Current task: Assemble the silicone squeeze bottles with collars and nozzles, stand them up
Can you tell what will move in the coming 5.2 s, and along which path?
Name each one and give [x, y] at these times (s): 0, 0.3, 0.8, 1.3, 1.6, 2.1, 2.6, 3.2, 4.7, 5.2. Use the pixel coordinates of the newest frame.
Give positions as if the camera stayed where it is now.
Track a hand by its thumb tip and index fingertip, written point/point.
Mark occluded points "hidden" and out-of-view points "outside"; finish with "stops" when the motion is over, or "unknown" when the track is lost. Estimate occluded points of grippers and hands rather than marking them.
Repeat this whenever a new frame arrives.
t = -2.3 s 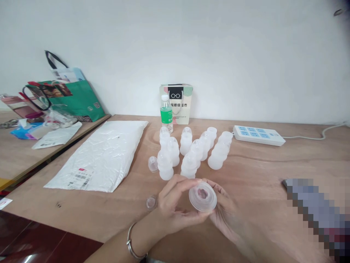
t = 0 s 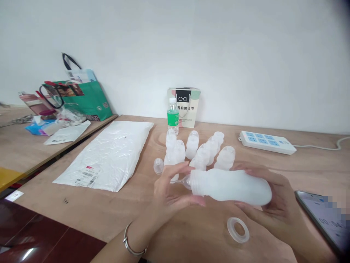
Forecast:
frosted silicone squeeze bottle: [235, 186] [237, 191] [230, 191] [232, 191] [233, 193] [241, 189] [236, 187] [227, 194] [214, 195] [219, 185]
translucent screw collar: [195, 183] [196, 185] [195, 182] [200, 182] [202, 182] [212, 176] [208, 173] [197, 184] [198, 180] [214, 175]
clear pointed nozzle: [184, 181] [185, 182] [185, 178] [189, 178] [190, 178] [205, 174] [200, 169] [187, 179] [195, 176] hidden
clear plastic cap: [159, 166] [159, 166] [159, 166] [159, 166] [159, 166] [159, 166] [158, 165] [185, 179] [195, 176] [214, 172]
left hand: [207, 210]/[191, 164] [203, 210]/[195, 174] [204, 224]/[182, 156] [199, 204]/[179, 154] [195, 189]/[174, 153] [165, 161]/[160, 147] [158, 163]/[159, 158] [190, 192]/[189, 169] [198, 189]/[198, 164] [158, 172]/[167, 163]
right hand: [237, 200]/[249, 173] [236, 205]/[249, 182] [236, 200]/[239, 181] [238, 201]/[239, 181] [243, 204]/[240, 183] [249, 196]/[244, 181] [245, 194]/[241, 180] [233, 200]/[233, 185] [213, 207]/[209, 189] unknown

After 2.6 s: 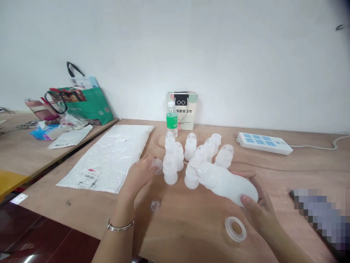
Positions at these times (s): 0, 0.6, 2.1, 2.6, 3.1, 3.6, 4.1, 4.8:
frosted silicone squeeze bottle: [230, 186] [221, 192] [211, 194] [216, 187] [220, 181] stops
translucent screw collar: [205, 173] [193, 184] [195, 180] [210, 176] [223, 172] stops
translucent screw collar: [236, 229] [236, 229] [236, 229] [236, 229] [235, 230] [219, 173] [210, 165] [206, 172]
clear pointed nozzle: [196, 169] [184, 180] [191, 176] hidden hidden hidden hidden hidden
clear pointed nozzle: [155, 206] [155, 206] [155, 206] [155, 206] [155, 207] [178, 178] [197, 168] [195, 178]
clear plastic cap: [157, 167] [180, 178] [192, 176] [210, 172] [225, 169] stops
left hand: [157, 165]/[158, 160] [185, 191]/[184, 169] [194, 188]/[193, 165] [156, 172]/[164, 164] [152, 215]/[156, 200] [178, 184]/[184, 179] [209, 181]/[202, 170] [206, 182]/[208, 165]
right hand: [238, 192]/[234, 180] [226, 197]/[227, 184] [210, 206]/[206, 189] unknown

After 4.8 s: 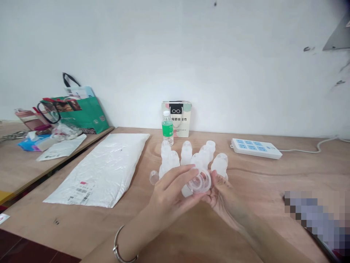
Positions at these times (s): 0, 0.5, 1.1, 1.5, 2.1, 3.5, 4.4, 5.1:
frosted silicone squeeze bottle: [210, 149] [210, 149] [210, 149] [210, 149] [210, 149] [217, 148] [197, 214] [193, 221]
translucent screw collar: [201, 181] [196, 198] [196, 231] [192, 218] [195, 224] [174, 212] [173, 206] [175, 206]
clear pointed nozzle: [190, 188] [194, 201] [195, 221] [193, 213] [195, 218] [190, 202] [167, 199] [175, 196]
left hand: [201, 192]/[202, 175] [201, 206]/[200, 184] [200, 229]/[199, 212] [197, 221]/[195, 206] [197, 227]/[197, 209] [184, 219]/[177, 193] [181, 221]/[171, 197] [169, 230]/[187, 193]
right hand: [212, 171]/[201, 177] [201, 198]/[200, 201] [199, 210]/[203, 216] [198, 206]/[203, 214] [199, 209]/[202, 214] [224, 138]/[226, 133] [192, 220]/[190, 195] [190, 235]/[183, 206]

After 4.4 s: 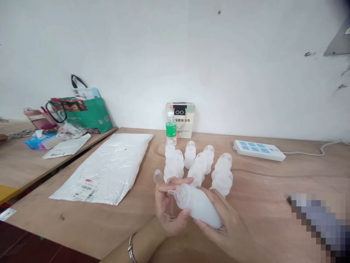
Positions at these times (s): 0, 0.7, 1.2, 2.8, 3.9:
frosted silicone squeeze bottle: [205, 208] [202, 215] [214, 232] [196, 201] [200, 207]
translucent screw collar: [185, 197] [187, 196] [208, 211] [187, 181] [186, 188]
clear pointed nozzle: [175, 193] [183, 191] [207, 209] [184, 174] [179, 181]
clear plastic cap: [159, 176] [159, 176] [159, 176] [150, 164] [183, 182]
left hand: [190, 214]/[180, 190] [179, 221]/[194, 188] [182, 196]/[179, 171] [145, 166]/[146, 155] [192, 196]/[182, 171]
right hand: [198, 216]/[197, 191] [198, 229]/[189, 202] [224, 261]/[193, 211] [191, 208]/[187, 181] [191, 223]/[197, 181]

